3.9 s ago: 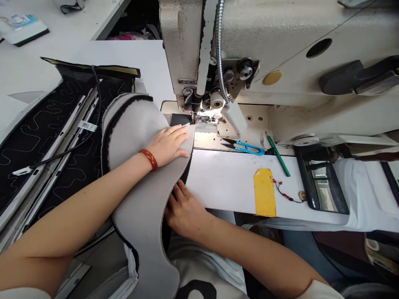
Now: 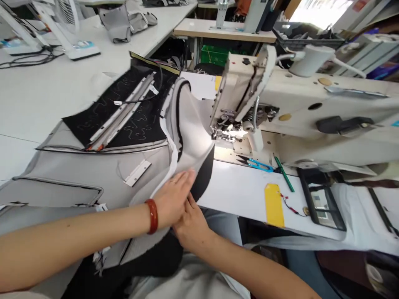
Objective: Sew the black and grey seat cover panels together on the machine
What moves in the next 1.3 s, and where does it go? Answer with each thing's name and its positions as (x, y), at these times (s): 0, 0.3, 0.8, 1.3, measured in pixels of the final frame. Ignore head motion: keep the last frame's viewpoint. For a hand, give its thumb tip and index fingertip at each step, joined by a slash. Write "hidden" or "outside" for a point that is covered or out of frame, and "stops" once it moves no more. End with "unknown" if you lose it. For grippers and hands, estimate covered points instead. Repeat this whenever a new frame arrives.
grey and black seat cover panels: (150, 170) (164, 171) (172, 165) (175, 160)
left hand: (187, 203)/(201, 178) (186, 181)/(197, 171) (205, 172)/(207, 166) (210, 158)/(211, 157)
right hand: (168, 221)/(163, 206) (176, 219)/(175, 216) (186, 208)/(183, 213) (187, 193)/(186, 200)

